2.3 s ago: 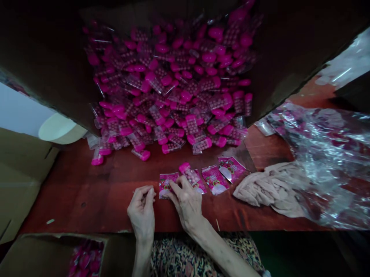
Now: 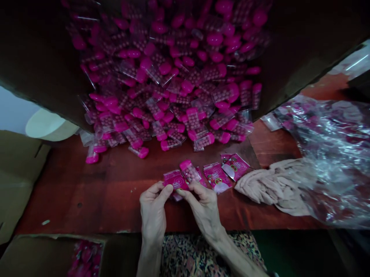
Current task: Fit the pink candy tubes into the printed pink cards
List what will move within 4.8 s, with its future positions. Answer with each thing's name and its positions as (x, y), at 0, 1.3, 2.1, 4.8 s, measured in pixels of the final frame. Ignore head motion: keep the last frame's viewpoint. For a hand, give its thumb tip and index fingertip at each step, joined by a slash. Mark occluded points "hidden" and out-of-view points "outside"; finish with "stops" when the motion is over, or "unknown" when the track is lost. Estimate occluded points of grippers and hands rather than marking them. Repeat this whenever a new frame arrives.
printed pink card: (175, 187) (172, 196) (174, 198) (174, 184)
beige cloth rag: (272, 186) (272, 186) (272, 186) (279, 181)
left hand: (173, 185)/(170, 186) (172, 184)/(169, 184) (162, 184)/(164, 191) (264, 201)/(270, 192)
right hand: (180, 189)/(180, 197) (184, 190)/(179, 201) (183, 191)/(181, 200) (285, 194)/(278, 186)

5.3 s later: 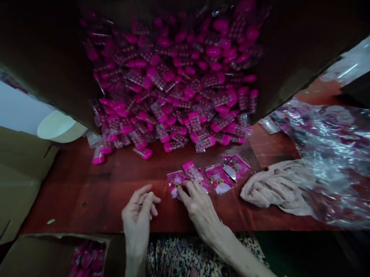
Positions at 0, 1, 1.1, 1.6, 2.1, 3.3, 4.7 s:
printed pink card: (176, 183) (176, 181) (176, 182) (174, 184) (177, 182) (178, 190) (164, 178)
left hand: (153, 192)/(152, 187) (169, 185)/(168, 182) (169, 185)/(168, 183) (174, 182)/(175, 190) (174, 183)/(172, 193) (184, 183)/(183, 183) (162, 164)/(164, 168)
right hand: (183, 193)/(177, 190) (182, 187)/(179, 193) (183, 186)/(179, 191) (183, 193)/(179, 186) (191, 184)/(191, 190) (189, 194)/(184, 192) (195, 183)/(197, 176)

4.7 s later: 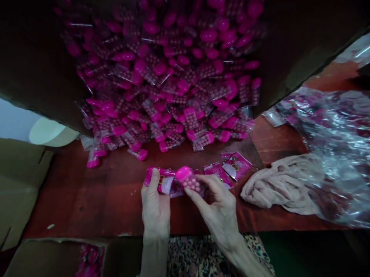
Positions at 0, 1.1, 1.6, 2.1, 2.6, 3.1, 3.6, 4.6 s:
printed pink card: (160, 181) (164, 180) (162, 179) (163, 179) (165, 176) (167, 174) (169, 172) (171, 171)
pink candy tube: (189, 180) (195, 175) (189, 182) (186, 187) (190, 183) (188, 187) (190, 185) (194, 185)
left hand: (155, 167)/(157, 171) (161, 172)/(159, 172) (157, 170)/(160, 171) (157, 170)/(161, 171) (167, 171)/(165, 170) (169, 168)/(169, 168) (176, 170)/(178, 169) (182, 174)/(188, 170)
right hand: (191, 186)/(193, 178) (197, 177)/(198, 171) (191, 191)/(194, 182) (189, 193)/(190, 184) (191, 189)/(194, 181) (191, 192)/(189, 184) (192, 192)/(191, 182) (192, 191)/(194, 182)

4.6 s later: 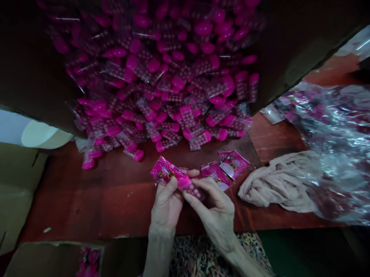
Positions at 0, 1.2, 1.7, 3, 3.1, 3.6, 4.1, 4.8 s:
printed pink card: (166, 172) (175, 157) (169, 154) (153, 183) (149, 178) (160, 175) (138, 173) (148, 170)
pink candy tube: (190, 187) (196, 181) (187, 178) (181, 208) (176, 198) (172, 197) (165, 198) (170, 193)
left hand: (177, 175)/(183, 172) (184, 172)/(197, 167) (175, 170)/(183, 161) (153, 190)/(176, 179) (150, 189)/(172, 175) (152, 198)/(166, 181) (139, 189)/(156, 181) (148, 187)/(166, 182)
right hand: (188, 193)/(190, 184) (194, 190)/(191, 175) (184, 188)/(180, 171) (172, 212)/(177, 191) (169, 208)/(171, 189) (162, 210)/(163, 190) (155, 208)/(153, 195) (158, 206)/(164, 198)

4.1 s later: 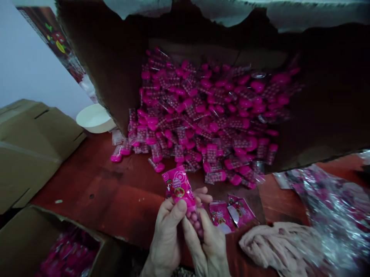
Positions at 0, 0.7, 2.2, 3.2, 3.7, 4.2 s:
printed pink card: (178, 187) (185, 187) (198, 189) (190, 181) (181, 180) (171, 183)
pink candy tube: (193, 215) (195, 213) (193, 211) (186, 195) (182, 199) (179, 199)
left hand: (183, 200)/(196, 200) (190, 201)/(203, 203) (185, 202)/(191, 197) (178, 191)/(180, 188) (176, 188)/(183, 187) (176, 189)/(184, 186)
right hand: (184, 221)/(180, 209) (187, 220)/(185, 216) (201, 204)/(199, 191) (182, 208)/(185, 195) (181, 210)/(178, 204) (180, 209)/(175, 202)

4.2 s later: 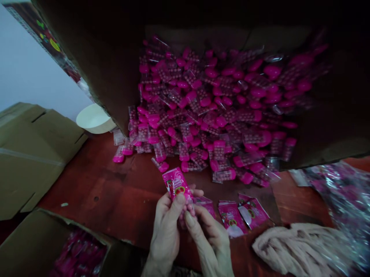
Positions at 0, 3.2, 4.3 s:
left hand: (182, 192)/(191, 189) (181, 201)/(175, 188) (179, 203)/(176, 207)
right hand: (188, 214)/(182, 206) (266, 229)/(266, 225) (189, 207)/(188, 203)

